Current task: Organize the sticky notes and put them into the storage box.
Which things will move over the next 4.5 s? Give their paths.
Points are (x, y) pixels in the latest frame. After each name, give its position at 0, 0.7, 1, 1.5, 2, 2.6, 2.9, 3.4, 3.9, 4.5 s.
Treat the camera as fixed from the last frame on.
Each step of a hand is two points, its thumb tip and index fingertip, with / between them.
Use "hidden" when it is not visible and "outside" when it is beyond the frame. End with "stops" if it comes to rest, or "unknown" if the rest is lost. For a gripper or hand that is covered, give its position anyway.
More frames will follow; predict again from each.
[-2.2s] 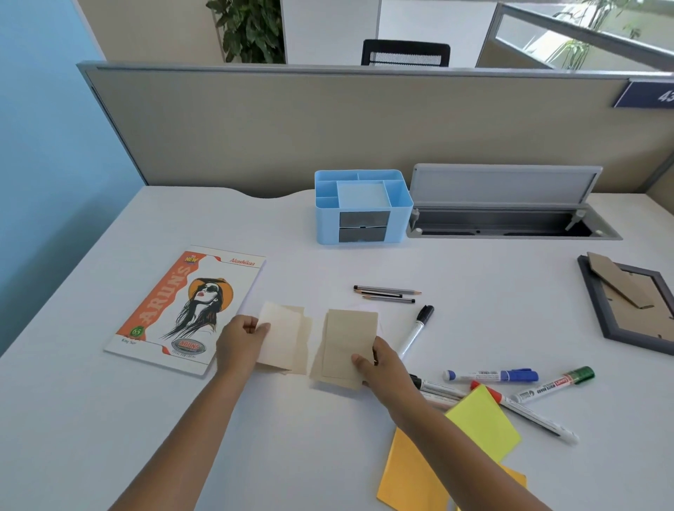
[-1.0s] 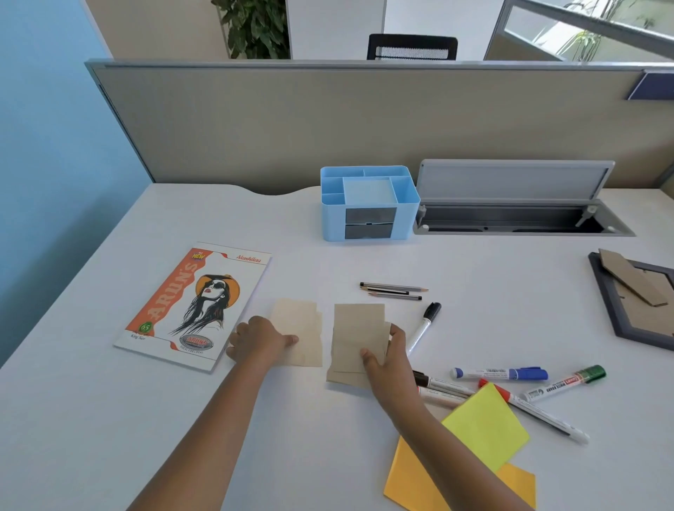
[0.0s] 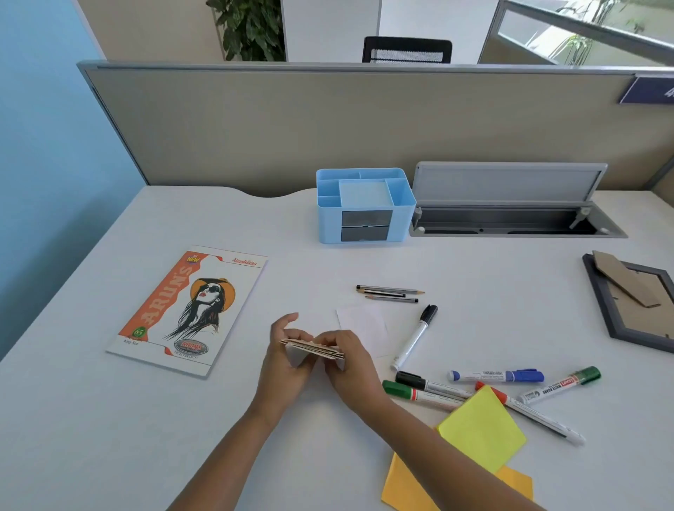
beige sticky note stack: (313, 349) (308, 322) (303, 325) (312, 333) (318, 327) (327, 319) (321, 316) (345, 215) (343, 160) (344, 179)
white paper note: (363, 326) (363, 326) (345, 338) (361, 321) (343, 307) hidden hidden hidden hidden hidden
left hand: (319, 354)/(302, 317) (299, 315)/(296, 311) (295, 325)/(285, 310) (311, 336)/(306, 318) (312, 321)/(315, 309) (313, 328)/(312, 302) (305, 323)/(305, 318) (286, 303)/(295, 282) (290, 304)/(302, 283) (285, 298)/(298, 287)
right hand: (328, 359)/(315, 346) (340, 317)/(340, 308) (344, 318)/(351, 316) (350, 339)/(377, 318) (341, 317)/(330, 316) (336, 332)/(337, 307) (335, 317)/(335, 301) (355, 214)/(355, 209) (352, 156)/(352, 152) (375, 192)/(375, 175)

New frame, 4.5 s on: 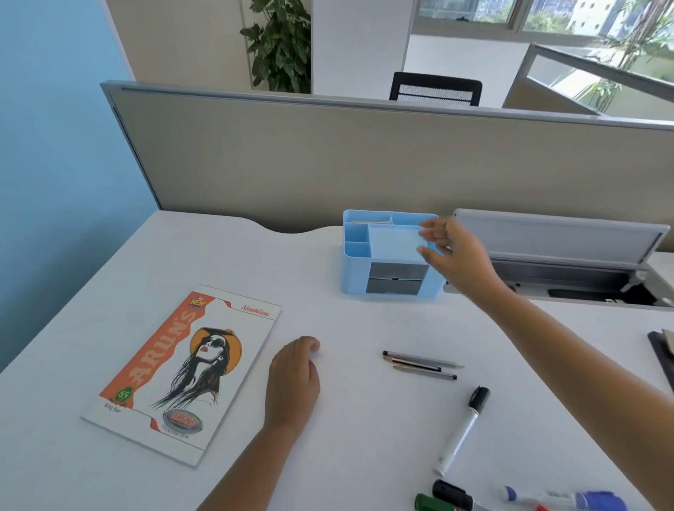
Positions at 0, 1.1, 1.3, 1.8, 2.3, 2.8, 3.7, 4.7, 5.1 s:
yellow-green sticky note pad: outside outside outside outside outside (446, 305) (433, 229) stops
orange sticky note pad: hidden outside outside outside outside (360, 455) (349, 403) (332, 397) (332, 398)
orange sticky note pad: hidden outside outside outside outside outside hidden outside (378, 495)
left hand: (301, 365)/(317, 351) outside outside outside outside (357, 467)/(335, 428) (342, 400)/(324, 372) (311, 410)/(301, 393) (310, 405)/(303, 396)
right hand: (417, 250)/(419, 229) outside outside outside outside/(469, 488) (480, 287)/(462, 274) (449, 256)/(448, 226) outside/(390, 473) (368, 479)/(385, 422)

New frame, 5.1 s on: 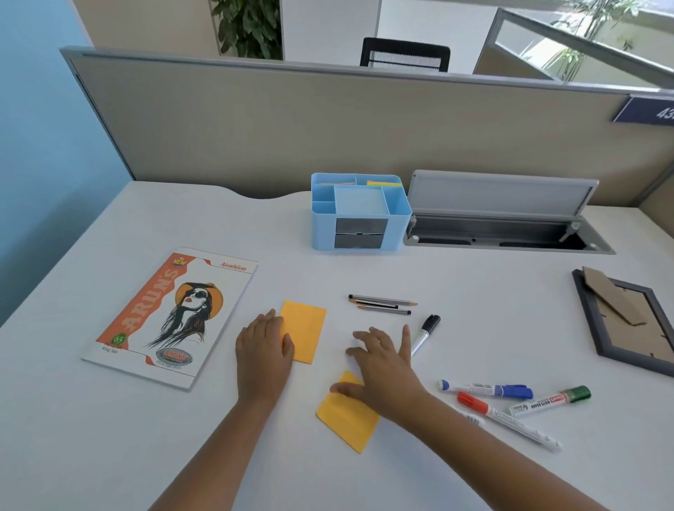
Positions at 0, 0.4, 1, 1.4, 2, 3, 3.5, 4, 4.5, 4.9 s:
orange sticky note pad: (302, 330) (302, 330) (302, 330) (302, 330) (302, 330) (343, 198) (378, 170) stops
orange sticky note pad: (349, 414) (327, 407) (363, 278) (385, 160) hidden hidden hidden hidden hidden hidden
left hand: (284, 336)/(278, 332) (283, 335)/(278, 332) (282, 340)/(279, 334) (282, 338)/(281, 334) (283, 328)/(275, 321) (268, 345)/(273, 327) stops
right hand: (332, 384)/(347, 346) (319, 407)/(339, 355) (371, 263)/(377, 254) (397, 150)/(383, 149) (345, 190)/(340, 170) (372, 185)/(357, 181) (402, 160)/(386, 154) (392, 201)/(381, 180) (406, 179)/(394, 166) (404, 158)/(389, 153)

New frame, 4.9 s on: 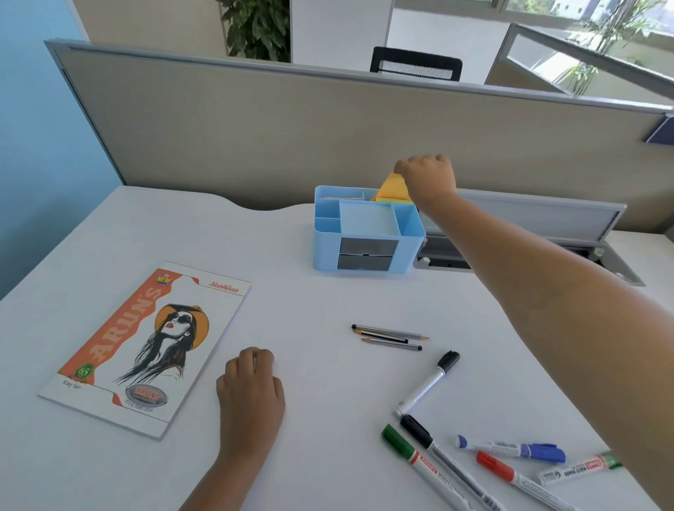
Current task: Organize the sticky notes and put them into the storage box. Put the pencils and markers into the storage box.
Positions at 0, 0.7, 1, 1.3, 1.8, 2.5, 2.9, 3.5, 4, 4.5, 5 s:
orange sticky note pad: (393, 189) (379, 198) stops
grey pencil: (391, 332) (391, 332) (391, 332) (391, 332) (391, 332) (386, 330) (390, 319) (431, 233) hidden hidden hidden
grey pencil: (392, 345) (392, 345) (392, 345) (392, 345) (392, 345) (392, 345) (392, 345) (392, 345) (392, 345) (367, 343) (375, 334)
green-capped white marker: (579, 468) (579, 468) (579, 468) (602, 500) (560, 484) outside stops
blue-capped marker: (510, 448) (510, 448) (510, 448) (510, 448) (477, 443) (494, 477) stops
red-capped marker: (526, 484) (526, 484) (526, 484) (526, 484) (482, 471) (496, 489) stops
left hand: (259, 388)/(266, 370) (269, 379)/(272, 374) (352, 450)/(352, 399) (348, 437)/(336, 398) (349, 435)/(334, 400) (344, 430)/(333, 409) stops
right hand: (419, 174)/(402, 168) (437, 333)/(426, 304) (554, 421)/(539, 394) (579, 483)/(566, 443) (535, 450)/(523, 407) (414, 329)/(403, 323) (415, 318)/(413, 320) (446, 228)/(440, 228) (388, 305)/(381, 300) (371, 341)/(369, 331) (377, 336)/(376, 329)

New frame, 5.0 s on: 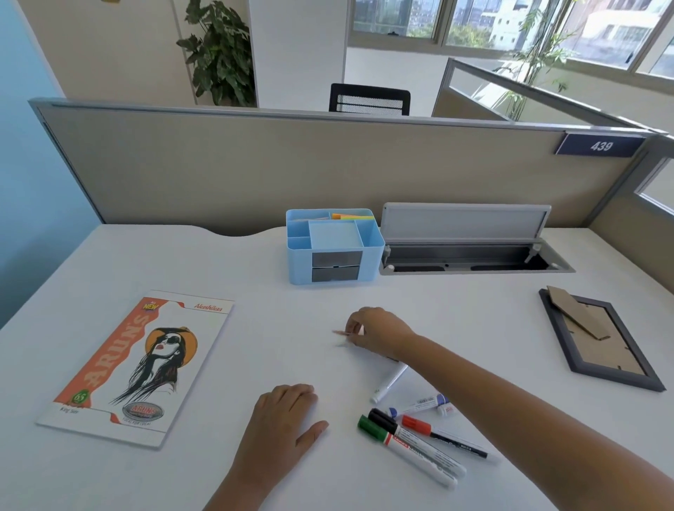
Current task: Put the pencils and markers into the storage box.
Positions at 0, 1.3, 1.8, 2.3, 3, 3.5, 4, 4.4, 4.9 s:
black pencil: (358, 343) (358, 343) (358, 327) (372, 228) hidden hidden hidden hidden hidden
black-capped white marker: (391, 380) (391, 380) (391, 380) (391, 380) (400, 372) (373, 348) (312, 211) (304, 228) (304, 228)
green-capped white marker: (448, 409) (448, 409) (448, 409) (448, 409) (448, 409) (448, 409) (448, 409) (448, 409) (468, 404)
left hand: (323, 422)/(315, 405) (322, 421)/(315, 403) (322, 422)/(316, 403) (323, 420)/(316, 402) (311, 411)/(315, 401) (311, 416)/(314, 401) stops
right hand: (350, 335)/(349, 330) (365, 265)/(371, 259) (373, 340)/(380, 345) (382, 229)/(381, 227) (428, 356)/(411, 349) (388, 323)/(385, 317) (327, 200)/(322, 196) (324, 243)/(328, 223) (500, 392)/(479, 370)

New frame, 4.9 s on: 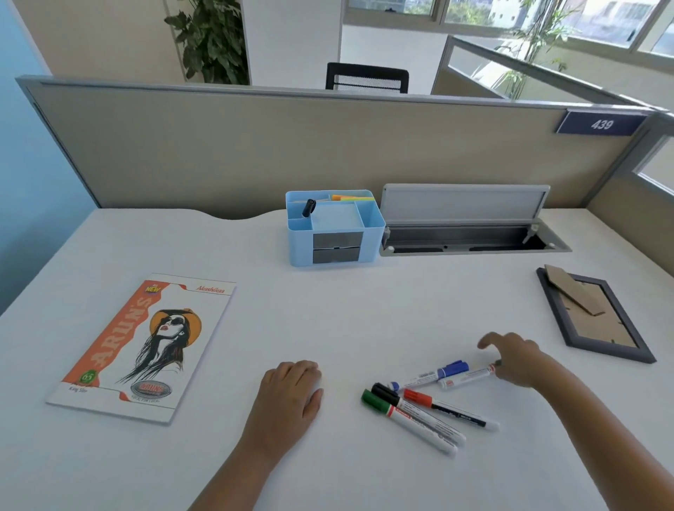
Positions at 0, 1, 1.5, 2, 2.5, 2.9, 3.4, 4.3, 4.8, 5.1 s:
green-capped white marker: (471, 375) (363, 263) (314, 204) (291, 211) stops
blue-capped marker: (430, 376) (430, 376) (430, 376) (430, 376) (396, 353) (373, 286) (313, 173) (298, 205) stops
red-capped marker: (452, 410) (452, 410) (452, 410) (452, 410) (452, 410) (452, 410) (452, 410) (452, 410) (450, 401) (365, 258)
right hand: (499, 366)/(479, 346) (392, 239)/(386, 236) (318, 195)/(329, 179) (338, 242)/(336, 230) (388, 361)/(396, 325) (384, 281)/(393, 275) (327, 168)/(318, 168) (364, 307)/(360, 303) (417, 386)/(408, 373) (373, 252)/(375, 246)

